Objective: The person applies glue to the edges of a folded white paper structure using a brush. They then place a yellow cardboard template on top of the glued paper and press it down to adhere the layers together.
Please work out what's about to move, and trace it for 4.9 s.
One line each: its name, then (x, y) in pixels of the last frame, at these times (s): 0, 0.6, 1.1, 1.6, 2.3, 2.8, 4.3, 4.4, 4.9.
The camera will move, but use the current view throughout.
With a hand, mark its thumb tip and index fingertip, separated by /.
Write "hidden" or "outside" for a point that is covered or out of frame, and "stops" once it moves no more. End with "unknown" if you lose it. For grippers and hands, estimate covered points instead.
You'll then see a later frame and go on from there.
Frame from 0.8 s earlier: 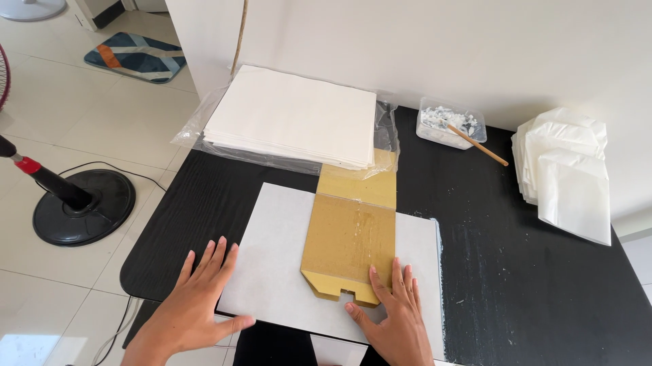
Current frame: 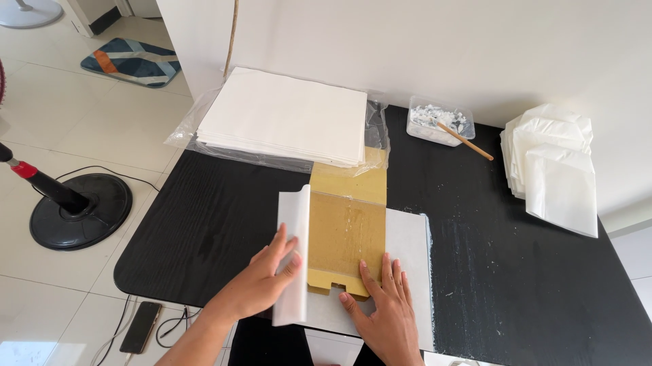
left hand: (298, 255)/(282, 224) (329, 227)/(306, 209) (341, 241)/(325, 211) (347, 264)/(333, 217) (322, 355)/(316, 284) (309, 286)/(314, 248) (310, 329)/(333, 239) (309, 330)/(333, 241) (314, 316)/(332, 244)
right hand: (342, 294)/(362, 262) (349, 298)/(361, 262) (352, 301)/(360, 261) (364, 251)/(365, 223) (343, 230)/(341, 202) (341, 230)/(341, 206) (338, 240)/(341, 210) stops

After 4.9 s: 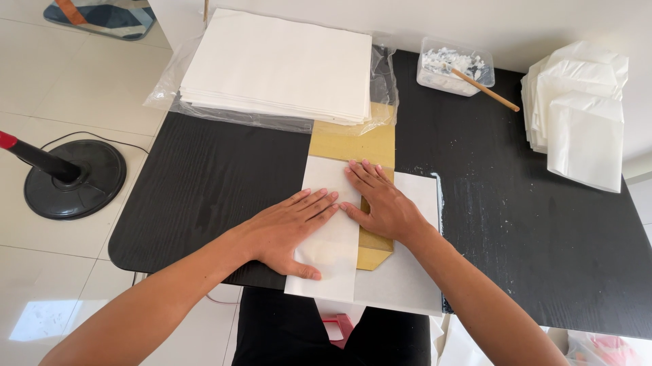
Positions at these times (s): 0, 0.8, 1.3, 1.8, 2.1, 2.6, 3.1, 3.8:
white paper sheet with glued edge: (359, 235) (361, 221) stops
left hand: (323, 286)/(338, 210) (325, 275)/(338, 200) (324, 275)/(339, 202) (327, 265)/(338, 204) (329, 273)/(339, 214) (305, 350)/(315, 269) (315, 226)/(321, 191) (331, 239)/(327, 180)
right hand: (343, 208)/(345, 173) (342, 199)/(345, 164) (342, 199)/(345, 164) (348, 195)/(362, 152) (345, 196)/(354, 161) (348, 194)/(354, 157) (346, 196)/(354, 161) (379, 185)/(399, 161)

